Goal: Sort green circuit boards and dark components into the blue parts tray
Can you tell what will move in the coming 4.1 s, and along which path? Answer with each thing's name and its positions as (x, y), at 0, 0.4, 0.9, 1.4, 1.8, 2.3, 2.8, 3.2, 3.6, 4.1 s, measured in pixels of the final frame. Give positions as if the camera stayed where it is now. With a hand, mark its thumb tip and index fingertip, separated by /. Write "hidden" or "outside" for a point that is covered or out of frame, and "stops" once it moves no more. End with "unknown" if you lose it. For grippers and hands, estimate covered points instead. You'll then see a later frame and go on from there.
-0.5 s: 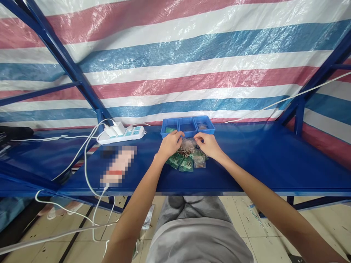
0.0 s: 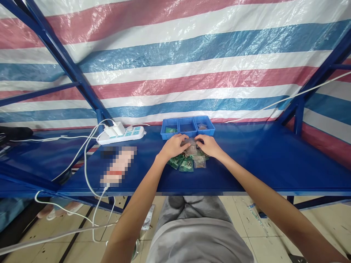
green circuit board in clear bag: hidden (191, 141) (192, 140) (192, 140) (192, 140) (199, 131) (190, 134) stops
left hand: (190, 144)/(190, 139) (191, 145)/(191, 137) (191, 145)/(191, 139) (191, 144)/(192, 137) (192, 145)/(194, 138) (189, 140)/(191, 132) (186, 137)/(188, 136) (188, 136)/(183, 141) (187, 137)/(182, 142) (190, 137)/(185, 139)
right hand: (198, 142)/(194, 141) (198, 141)/(195, 137) (198, 144)/(195, 135) (196, 139)/(194, 137) (196, 141)/(196, 134) (207, 132)/(206, 127) (196, 136)/(194, 133) (194, 136)/(194, 138) (194, 137)/(196, 142) (193, 138)/(197, 145)

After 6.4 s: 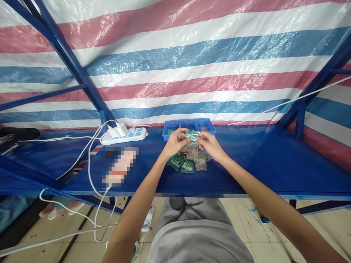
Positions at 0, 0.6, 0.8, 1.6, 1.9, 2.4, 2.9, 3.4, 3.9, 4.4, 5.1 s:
green circuit board in clear bag: (192, 137) (192, 138) (191, 138) (189, 131) (176, 123) (174, 127) (172, 131) stops
left hand: (192, 140)/(190, 132) (190, 137)/(186, 138) (187, 135)/(188, 136) (187, 135)/(190, 132) (178, 130)/(175, 126) (179, 137)/(182, 135) (191, 147)/(189, 142) (190, 143)/(190, 135) (188, 141)/(189, 137) (192, 140)/(191, 140) (192, 140)/(191, 142)
right hand: (196, 138)/(199, 141) (195, 140)/(199, 145) (193, 143)/(196, 147) (197, 136)/(192, 134) (195, 139)/(192, 135) (195, 144)/(193, 145) (195, 145)/(195, 148) (194, 142)/(192, 141) (196, 137)/(197, 140) (196, 138)/(195, 140) (195, 143)/(194, 145)

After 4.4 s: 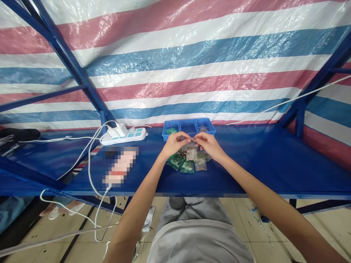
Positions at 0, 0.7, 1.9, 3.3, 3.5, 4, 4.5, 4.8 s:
small clear plastic bag: (192, 143) (191, 144) (193, 141) (194, 141) (195, 137) (191, 146) stops
left hand: (192, 140)/(191, 140) (192, 140)/(191, 142) (194, 146)/(195, 137) (192, 141)/(193, 139) (188, 138)/(189, 137) (184, 138)/(186, 136) (186, 142)/(188, 141) (186, 142)/(188, 142)
right hand: (195, 138)/(195, 139) (194, 143)/(194, 145) (197, 137)/(196, 142) (198, 134)/(195, 142) (200, 132)/(197, 138) (200, 140)/(198, 140) (199, 149)/(198, 151) (200, 145)/(199, 147)

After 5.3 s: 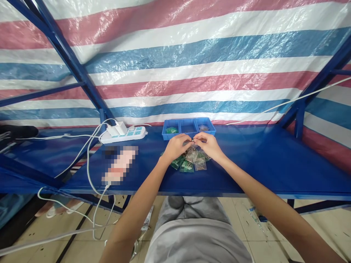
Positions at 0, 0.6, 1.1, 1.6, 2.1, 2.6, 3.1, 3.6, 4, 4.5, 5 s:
small dark component: (192, 140) (193, 140) (194, 140) (193, 140) (192, 140) (194, 138) (194, 138) (193, 139) (194, 138) (193, 138) (192, 125)
left hand: (193, 143)/(192, 143) (191, 142)/(193, 140) (192, 140)/(195, 138) (192, 139)/(194, 140) (190, 143)/(193, 139) (192, 143)/(195, 137) (192, 140)/(196, 139) (192, 139)/(193, 139) (192, 139)/(195, 138) (191, 141)/(196, 136) (186, 138)/(190, 135)
right hand: (195, 140)/(194, 141) (193, 141)/(194, 143) (195, 141)/(194, 144) (194, 143)/(192, 146) (194, 142)/(192, 144) (194, 140)/(194, 143) (196, 139)/(195, 145) (194, 142)/(195, 148) (195, 143)/(194, 146) (194, 140)/(194, 144) (195, 127)/(192, 125)

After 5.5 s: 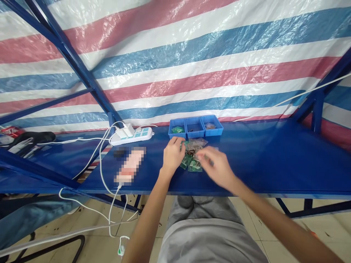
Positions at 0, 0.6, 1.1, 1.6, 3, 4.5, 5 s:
green circuit board in clear bag: hidden (182, 145) (182, 145) (181, 146) (198, 134) stops
left hand: (182, 144)/(186, 141) (184, 161)/(186, 156) (174, 144)/(177, 140) (180, 150)/(178, 146) (196, 139)/(193, 128) (192, 138)/(193, 128) (194, 140)/(199, 132)
right hand: (201, 157)/(196, 158) (189, 225)/(177, 204) (220, 142)/(214, 139) (217, 142)/(212, 142) (199, 138)/(200, 139) stops

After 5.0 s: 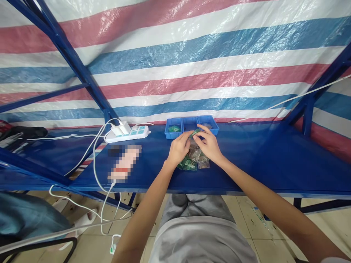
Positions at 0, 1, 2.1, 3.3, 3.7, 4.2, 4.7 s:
green circuit board in clear bag: (194, 134) (193, 133) (174, 128) stops
left hand: (189, 140)/(195, 132) (189, 138)/(191, 134) (184, 136)/(188, 134) (189, 140)/(192, 135) (189, 139)/(191, 139) (187, 138)/(188, 137) (190, 141)/(192, 135)
right hand: (195, 136)/(193, 138) (200, 131)/(198, 131) (195, 143)/(193, 143) (199, 136)/(198, 135) (198, 134)/(195, 135) (195, 138)/(193, 140) (194, 137)/(194, 134)

